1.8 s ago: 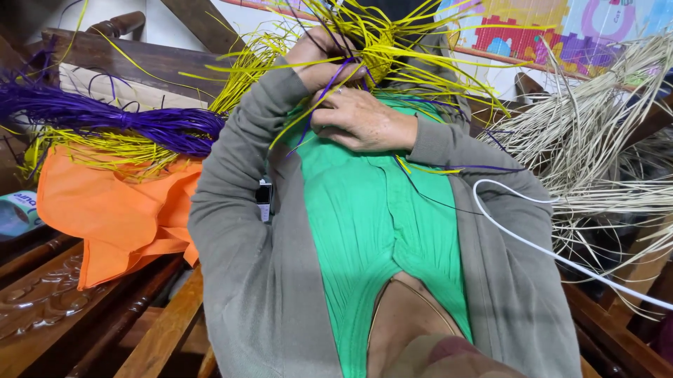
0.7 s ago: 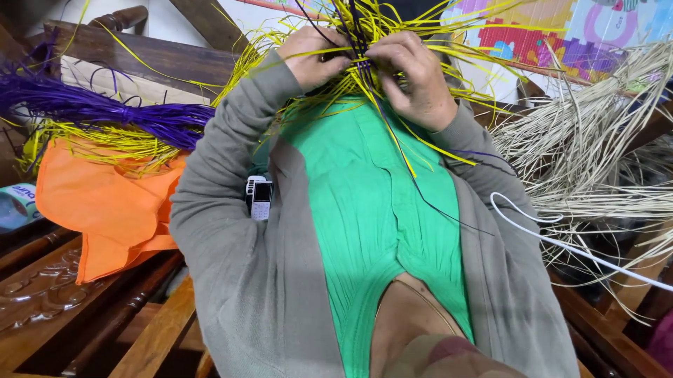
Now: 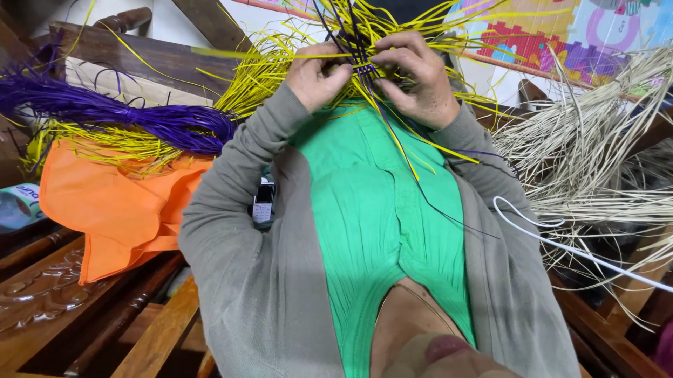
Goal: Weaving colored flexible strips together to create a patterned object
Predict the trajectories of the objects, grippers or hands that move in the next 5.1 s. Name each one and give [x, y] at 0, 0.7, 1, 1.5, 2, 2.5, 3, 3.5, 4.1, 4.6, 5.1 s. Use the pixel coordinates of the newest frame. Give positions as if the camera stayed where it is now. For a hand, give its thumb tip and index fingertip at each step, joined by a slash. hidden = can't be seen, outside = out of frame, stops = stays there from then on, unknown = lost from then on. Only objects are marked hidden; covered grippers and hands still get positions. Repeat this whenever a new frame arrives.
yellow and purple woven strip piece: [365, 65] [365, 69] [367, 68] [365, 63] [362, 61] [361, 60] [369, 64] [374, 66] [390, 68] [390, 73] [383, 70]
left hand: [344, 69]/[347, 66] [347, 78]/[347, 73] [354, 79]/[339, 69] [353, 71]/[348, 61] [356, 75]/[349, 78] [355, 78]/[352, 80] [360, 72]/[357, 73] [369, 82]/[362, 77] [380, 79]/[379, 69] [374, 83]/[372, 80] [369, 85]/[362, 80]
right hand: [381, 82]/[376, 60] [368, 99]/[385, 90] [376, 96]/[382, 90] [487, 57]/[450, 72] [370, 73]/[367, 66] [369, 71]/[370, 62] [377, 88]/[378, 79] [398, 69]/[394, 63] [399, 78]/[400, 74] [397, 88]/[397, 85] [402, 78]/[403, 85]

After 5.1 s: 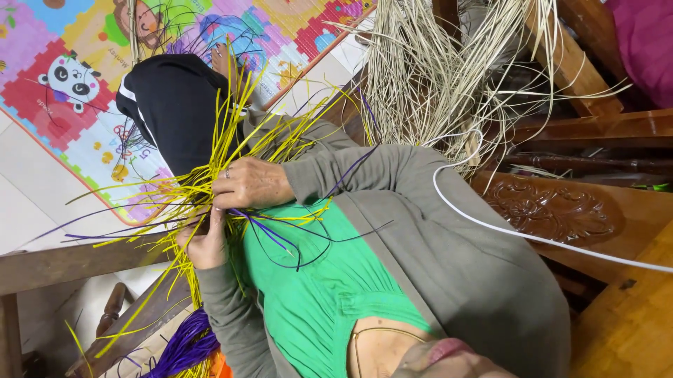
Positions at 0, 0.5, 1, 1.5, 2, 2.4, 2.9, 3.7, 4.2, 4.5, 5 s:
left hand: [224, 205]/[217, 208] [222, 202]/[204, 199] [216, 202]/[207, 204] [219, 204]/[212, 204] [221, 202]/[214, 204] [218, 203]/[209, 204] [215, 200]/[211, 203] [221, 200]/[214, 201] [222, 196]/[215, 197] [220, 199]/[215, 199] [231, 199]/[222, 199]
right hand: [214, 202]/[222, 202] [214, 204]/[206, 200] [215, 197]/[209, 192] [217, 200]/[217, 195] [218, 199]/[220, 196] [218, 201]/[223, 194] [221, 201]/[224, 192] [224, 200]/[226, 194] [224, 199]/[226, 193] [224, 199]/[225, 194] [220, 200]/[215, 197]

